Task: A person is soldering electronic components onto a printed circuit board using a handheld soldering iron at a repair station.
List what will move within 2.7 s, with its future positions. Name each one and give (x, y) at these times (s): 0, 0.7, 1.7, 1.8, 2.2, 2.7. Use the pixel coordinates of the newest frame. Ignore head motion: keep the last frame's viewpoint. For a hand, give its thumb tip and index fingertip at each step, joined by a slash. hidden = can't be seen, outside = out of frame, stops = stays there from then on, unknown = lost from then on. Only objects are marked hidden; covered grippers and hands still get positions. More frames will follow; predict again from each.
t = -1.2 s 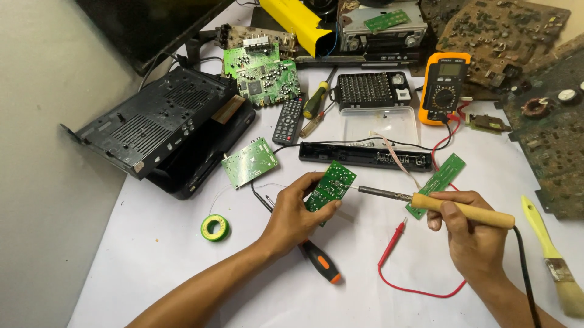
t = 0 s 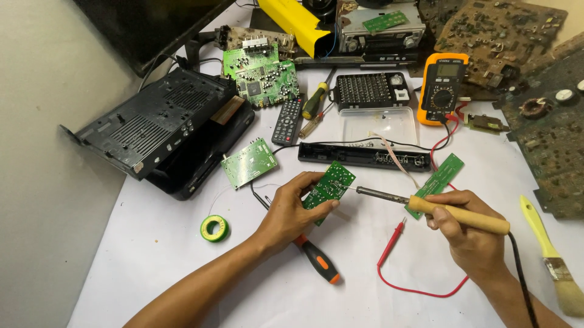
right hand: (436, 208)/(432, 203) (434, 214)/(432, 207) (446, 192)/(434, 194) (446, 192)/(433, 194) (443, 198)/(431, 195) (441, 212)/(433, 208)

